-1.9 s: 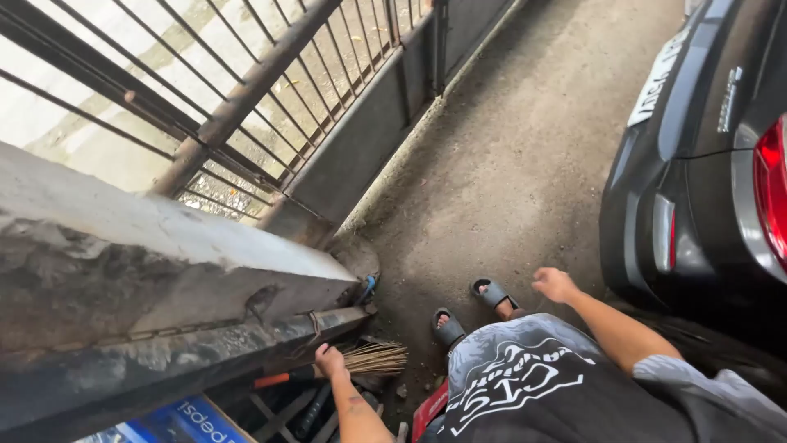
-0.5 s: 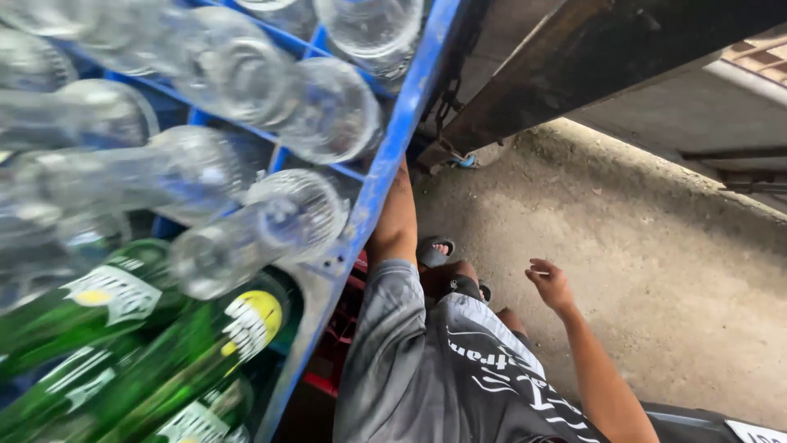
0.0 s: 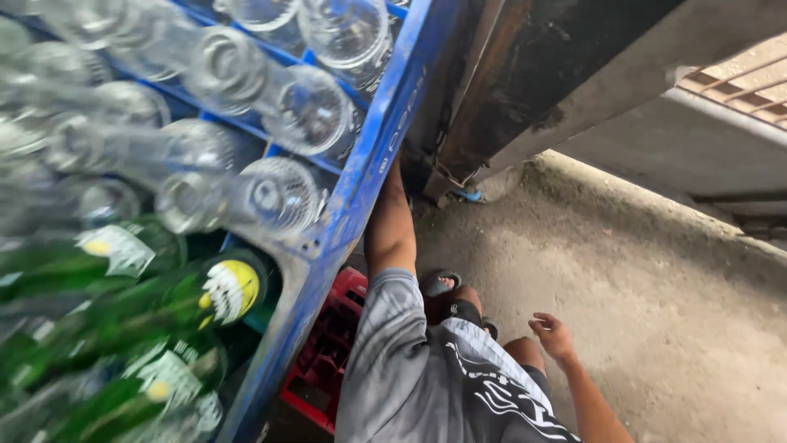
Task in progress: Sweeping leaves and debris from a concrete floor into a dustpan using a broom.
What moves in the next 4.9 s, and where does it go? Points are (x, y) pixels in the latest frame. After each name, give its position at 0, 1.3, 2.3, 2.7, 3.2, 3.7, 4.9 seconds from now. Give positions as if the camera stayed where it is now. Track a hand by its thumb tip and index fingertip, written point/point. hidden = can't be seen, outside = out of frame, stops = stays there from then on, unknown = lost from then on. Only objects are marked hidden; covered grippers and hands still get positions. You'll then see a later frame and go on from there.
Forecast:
rusty barred metal gate door: (719, 135) (719, 135) outside outside (730, 307) (572, 300) outside
left hand: (412, 158)/(412, 154) outside unknown
right hand: (530, 321)/(533, 313) outside/(767, 392) outside outside outside outside outside

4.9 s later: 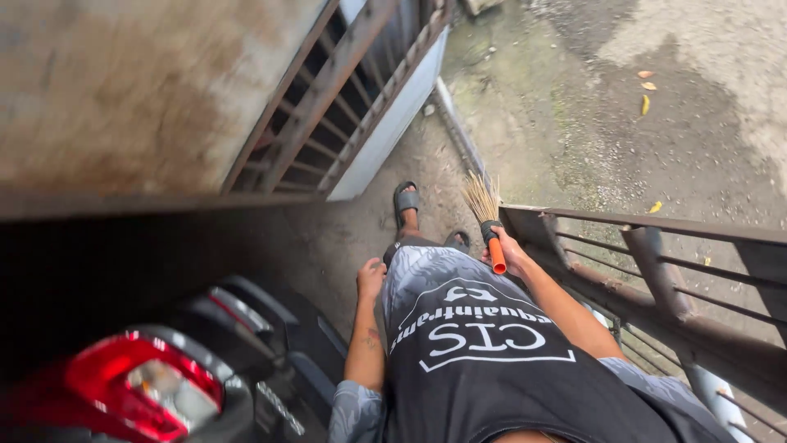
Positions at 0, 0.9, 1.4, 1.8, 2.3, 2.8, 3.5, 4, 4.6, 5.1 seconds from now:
stick broom with orange handle: (488, 224) (295, 256) (239, 223) (200, 185) (178, 148) (192, 107) (191, 117) (179, 130) (242, 154) (273, 186)
gray long-handled dustpan: (306, 65) (306, 65) (306, 65) (306, 65) (306, 65) (299, 63) (287, 61) (315, 114) (278, 139) (312, 202)
left hand: (388, 259)/(382, 254) (294, 260)/(292, 254) (246, 228)/(245, 229) (193, 196)/(202, 197) (159, 171)/(170, 165) (179, 127)/(188, 125) (175, 137)/(184, 133) (159, 136)/(164, 136) (244, 154)/(242, 153) (281, 186)/(280, 186)
right hand: (489, 224)/(486, 242) (306, 262)/(311, 260) (271, 191)/(289, 188) (253, 131)/(269, 132) (250, 49)/(265, 48) outside (251, 16)/(261, 12) (234, 125)/(245, 119) (274, 191)/(269, 166) (305, 234)/(299, 219)

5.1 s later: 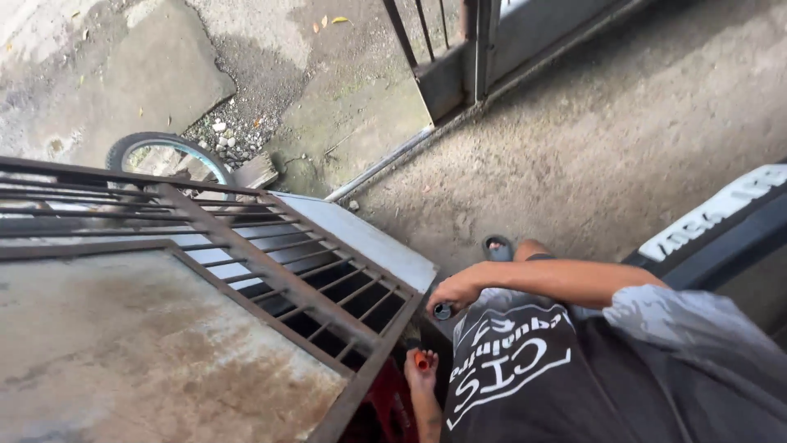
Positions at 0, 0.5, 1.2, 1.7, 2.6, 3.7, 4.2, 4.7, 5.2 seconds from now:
stick broom with orange handle: (418, 353) (445, 337) (439, 267) (313, 182) (253, 134) (220, 27) outside outside outside
gray long-handled dustpan: (439, 316) (474, 287) (444, 133) (335, 135) (379, 47) outside outside outside outside
left hand: (417, 345)/(419, 347) (451, 332)/(450, 337) (434, 260)/(441, 263) (323, 182)/(319, 190) (269, 133)/(274, 135) (235, 43)/(236, 47) (232, 11)/(234, 20) outside (305, 3)/(296, 8)
right hand: (453, 315)/(437, 321) (496, 244)/(469, 261) (409, 151)/(403, 137) (299, 56)/(296, 38) outside outside outside outside outside

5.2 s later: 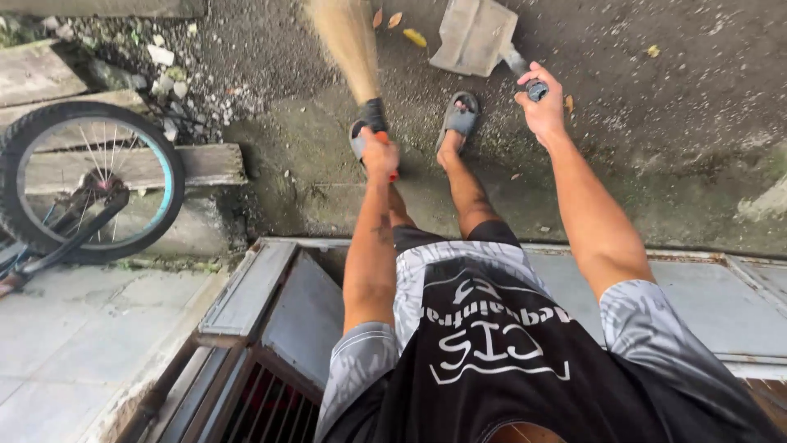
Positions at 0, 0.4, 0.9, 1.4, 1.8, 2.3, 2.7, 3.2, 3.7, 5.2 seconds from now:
stick broom with orange handle: (366, 92) (419, 121) (441, 112) (396, 145) (329, 172) (324, 130) (307, 124) (322, 154) (433, 175) (372, 227)
gray long-handled dustpan: (477, 37) (488, 39) (513, 52) (499, 57) (490, 80) (508, 132) (494, 180) (531, 216) (568, 230) (623, 191)
long yellow leaf: (416, 38) (477, 22) (503, 37) (487, 30) (482, 37) (513, 92) (508, 140) (521, 157) (534, 164) (572, 133)
small orange leaf: (395, 20) (504, 14) (506, 22) (508, 30) (498, 48) (518, 114) (503, 164) (519, 178) (539, 182) (576, 153)
left hand: (388, 144)/(372, 129) (416, 189)/(402, 167) (453, 161)/(442, 150) (399, 213)/(386, 186) (360, 197)/(343, 191) (332, 165)/(327, 155) (300, 157)/(304, 158) (318, 184)/(314, 177) (406, 219)/(397, 191) (375, 254)/(373, 254)
right hand: (518, 92)/(518, 84) (511, 95)/(515, 85) (540, 102)/(548, 92) (546, 96)/(557, 89) (558, 118)/(569, 119) (545, 188)/(552, 193) (526, 243)/(528, 252) (546, 261)/(553, 269) (583, 255)/(593, 259) (637, 254)/(651, 261)

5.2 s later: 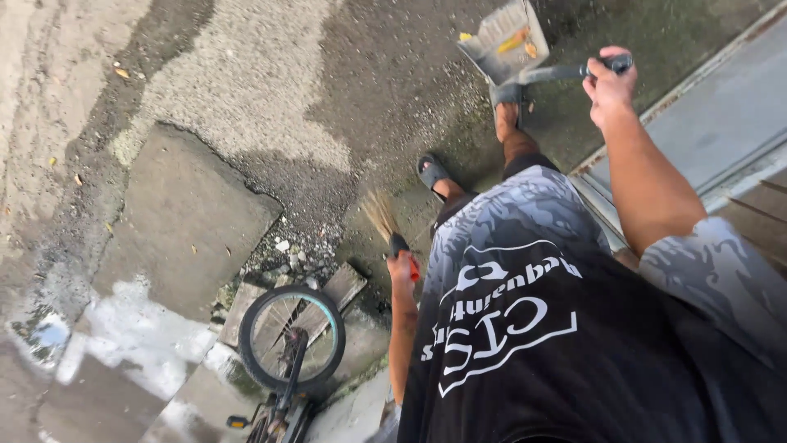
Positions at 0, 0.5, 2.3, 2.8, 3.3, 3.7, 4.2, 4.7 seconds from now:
stick broom with orange handle: (391, 236) (445, 70) (553, 1) outside (461, 16) (395, 117) outside outside
gray long-handled dustpan: (508, 46) (567, 9) hidden hidden hidden outside outside outside
long yellow leaf: (510, 43) hidden hidden hidden hidden outside outside hidden
small yellow leaf: (465, 36) (465, 36) hidden hidden hidden outside outside hidden
left hand: (409, 252)/(408, 254) (454, 129)/(431, 112) (541, 59)/(530, 28) (496, 15)/outside (467, 96)/(446, 75) (426, 151)/(407, 151) outside outside
right hand: (591, 62)/(602, 54) (631, 10)/(657, 0) unknown

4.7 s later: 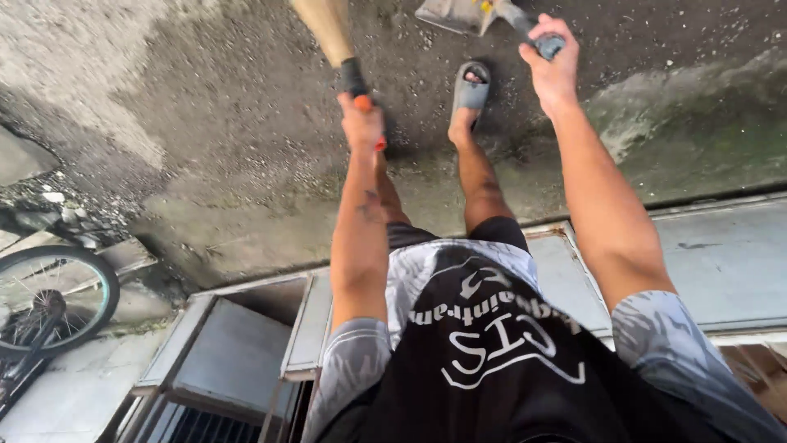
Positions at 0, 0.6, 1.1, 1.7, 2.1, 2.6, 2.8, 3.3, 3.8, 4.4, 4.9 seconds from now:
stick broom with orange handle: (346, 59) (366, 21) (403, 105) (304, 270) (173, 189) (195, 216) (193, 198) (120, 127) outside outside outside
gray long-handled dustpan: (465, 12) outside outside outside outside outside outside outside outside outside outside
left hand: (374, 112)/(355, 103) (397, 102)/(371, 71) (412, 201)/(391, 165) (317, 255)/(320, 259) (224, 208)/(219, 207) (213, 198)/(217, 201) (207, 172)/(210, 175) (124, 99)/(133, 97) outside outside outside
right hand: (520, 48)/(531, 40) (575, 7)/outside outside outside outside outside outside outside outside outside outside

